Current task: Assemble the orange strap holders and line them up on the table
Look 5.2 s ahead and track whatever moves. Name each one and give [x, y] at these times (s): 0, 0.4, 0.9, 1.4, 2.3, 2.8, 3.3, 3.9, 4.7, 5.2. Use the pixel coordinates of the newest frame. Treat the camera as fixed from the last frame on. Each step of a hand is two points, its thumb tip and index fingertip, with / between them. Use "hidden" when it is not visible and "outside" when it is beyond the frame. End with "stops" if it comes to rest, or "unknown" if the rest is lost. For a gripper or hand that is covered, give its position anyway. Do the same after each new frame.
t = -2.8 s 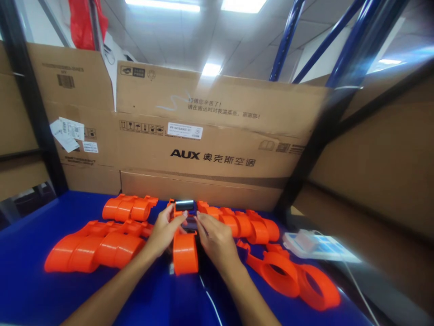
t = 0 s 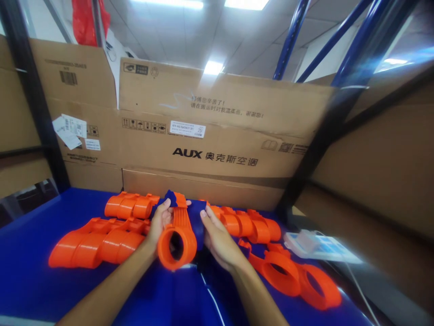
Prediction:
orange ring-shaped strap holder: [178, 239] [188, 231] [197, 226] [194, 224] [179, 209] [204, 218] [179, 205] [161, 201] [160, 209] [160, 209]
orange ring-shaped strap holder: [144, 207] [144, 207] [144, 207] [144, 207] [144, 207] [144, 207] [144, 207] [144, 207] [144, 207] [144, 193]
blue strap: [195, 216] [200, 209] [201, 210] [201, 210] [196, 220] [218, 196] [198, 189] hidden hidden hidden
left hand: [173, 198]/[184, 195] [177, 203]/[179, 194] [185, 209]/[179, 194] [184, 211]/[181, 191] [185, 209]/[178, 197] [199, 227]/[197, 198] [177, 215]/[180, 194] [166, 203]/[163, 195] [143, 201]/[150, 188] [143, 203]/[152, 185]
right hand: [204, 211]/[199, 200] [204, 211]/[201, 197] [201, 216]/[199, 200] [199, 218]/[200, 198] [194, 228]/[197, 202] unknown

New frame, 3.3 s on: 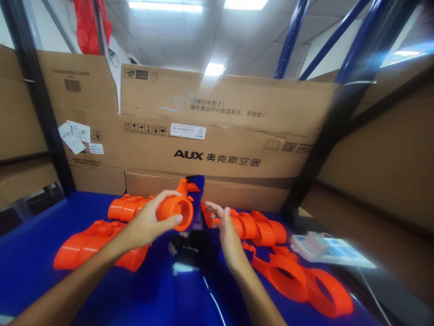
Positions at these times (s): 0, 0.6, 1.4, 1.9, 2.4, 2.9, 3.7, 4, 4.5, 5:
orange ring-shaped strap holder: [178, 208] [162, 204] [161, 212] stops
orange ring-shaped strap holder: [144, 205] [144, 205] [144, 205] [144, 196] [205, 265] [187, 246] [167, 235] [168, 240] [183, 250] [182, 249]
shiny black metal clip: hidden hidden hidden hidden hidden hidden hidden hidden [207, 216] [196, 218]
left hand: [177, 218]/[180, 197] [168, 205]/[165, 197] [145, 204]/[151, 191] [144, 206]/[153, 187] [193, 293]/[221, 254] [195, 213]/[194, 205] [172, 203]/[170, 199] [176, 206]/[174, 199] [188, 214]/[187, 202] [186, 212]/[190, 205]
right hand: [229, 209]/[207, 202] [237, 206]/[209, 209] [242, 209]/[211, 211] [245, 208]/[214, 212] [213, 208]/[208, 216] [210, 213]/[203, 209] [174, 258]/[169, 248] [189, 236]/[191, 241] [207, 220]/[211, 227] [202, 219]/[202, 224]

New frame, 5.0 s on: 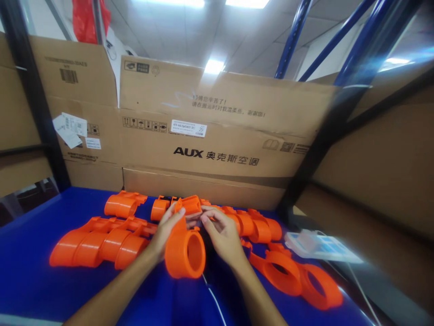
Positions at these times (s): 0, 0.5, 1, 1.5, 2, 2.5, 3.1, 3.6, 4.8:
orange ring-shaped strap holder: [185, 245] [183, 249] [183, 252] [183, 249] [180, 248] [184, 253] [185, 248] [184, 248] [189, 254]
shiny black metal clip: [197, 216] [214, 205] [209, 205] [210, 204] [208, 205] [203, 208] [196, 203] [192, 202] [197, 210]
left hand: [186, 209]/[190, 203] [191, 211]/[187, 202] [189, 209]/[187, 202] [187, 207]/[186, 201] [186, 206]/[190, 208] [192, 213]/[192, 206] [189, 210]/[187, 200] [188, 210]/[185, 201] [196, 220]/[193, 209]
right hand: [202, 216]/[202, 222] [213, 209]/[218, 202] [216, 207]/[219, 200] [216, 208]/[219, 202] [213, 209]/[216, 204] [207, 211]/[210, 207] [208, 211]/[204, 205] [204, 219]/[198, 212] [209, 216]/[206, 207]

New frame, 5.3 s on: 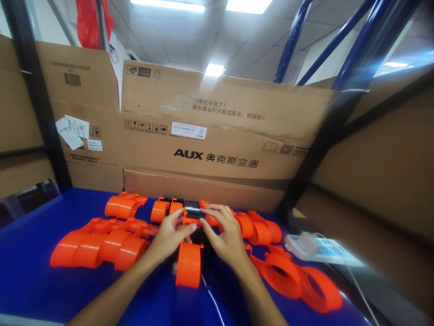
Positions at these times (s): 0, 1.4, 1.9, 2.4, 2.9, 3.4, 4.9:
orange ring-shaped strap holder: [189, 257] [176, 245] [177, 246] [180, 249] [182, 254] [183, 257] [181, 263]
blue strap: hidden hidden hidden [210, 225] [204, 221] [201, 221] [194, 220]
shiny black metal clip: [194, 211] [181, 204] [183, 204] [186, 207] [189, 209] [190, 210] hidden
left hand: [197, 224]/[194, 212] [185, 211]/[184, 204] [185, 211]/[184, 204] [188, 214]/[185, 204] [191, 216]/[189, 208] [192, 218]/[190, 213] [199, 226]/[201, 216]
right hand: [204, 218]/[200, 211] [211, 234]/[209, 230] [212, 222]/[211, 225] [212, 210]/[212, 206] [203, 218]/[207, 214] [202, 221]/[207, 229] [200, 217]/[203, 216]

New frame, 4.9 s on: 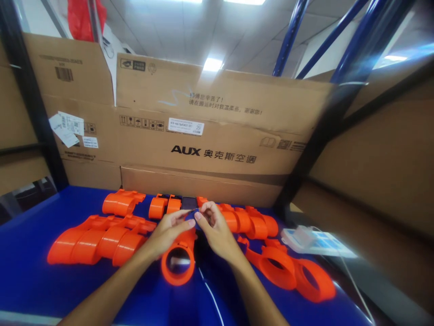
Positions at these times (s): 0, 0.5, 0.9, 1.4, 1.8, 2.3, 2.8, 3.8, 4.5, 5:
orange ring-shaped strap holder: [179, 257] [174, 240] [174, 242] [174, 245] [176, 253] [177, 244] [183, 251] [194, 228] [174, 207] [176, 208]
blue strap: [191, 216] [174, 200] [176, 202] [173, 201] [202, 225] [194, 211] [198, 212] [189, 207] [194, 217] [194, 220]
left hand: [196, 221]/[199, 211] [173, 200]/[183, 200] [176, 203]/[183, 199] [173, 203]/[184, 201] [182, 213]/[188, 203] [173, 204]/[182, 201] [177, 208]/[185, 201] [179, 206]/[175, 195] [179, 212]/[174, 193] [180, 211]/[171, 197]
right hand: [198, 212]/[200, 211] [193, 259]/[201, 258] [194, 256]/[191, 251] [207, 220]/[209, 228] [215, 210]/[219, 220] [202, 207]/[203, 209] [205, 209]/[206, 204] [201, 213]/[198, 204] [192, 231]/[197, 203] [192, 231]/[197, 205]

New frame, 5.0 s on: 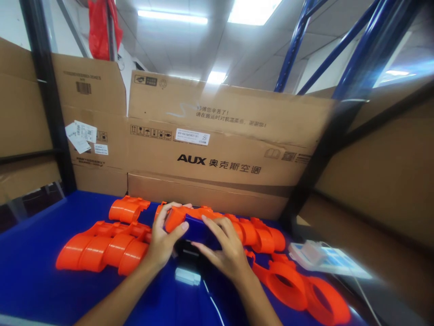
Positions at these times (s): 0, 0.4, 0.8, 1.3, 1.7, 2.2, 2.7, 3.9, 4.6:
orange ring-shaped strap holder: [183, 217] [181, 216] [207, 226] [173, 205] [149, 201] [149, 212] stops
orange ring-shaped strap holder: [130, 211] [130, 211] [130, 211] [130, 211] [131, 211] [132, 210] [133, 210] [188, 233] [176, 234]
blue strap: [200, 231] [199, 230] [215, 202] [188, 184] [157, 197] hidden hidden hidden hidden
left hand: [187, 221]/[178, 206] [184, 221]/[176, 205] [203, 240]/[198, 208] [170, 198]/[168, 188] [154, 195]/[150, 194] [153, 197]/[152, 194] [132, 217]/[141, 203] [190, 208]/[189, 197] [178, 206]/[177, 194]
right hand: [198, 242]/[204, 215] [198, 241]/[203, 215] [224, 220]/[216, 208] unknown

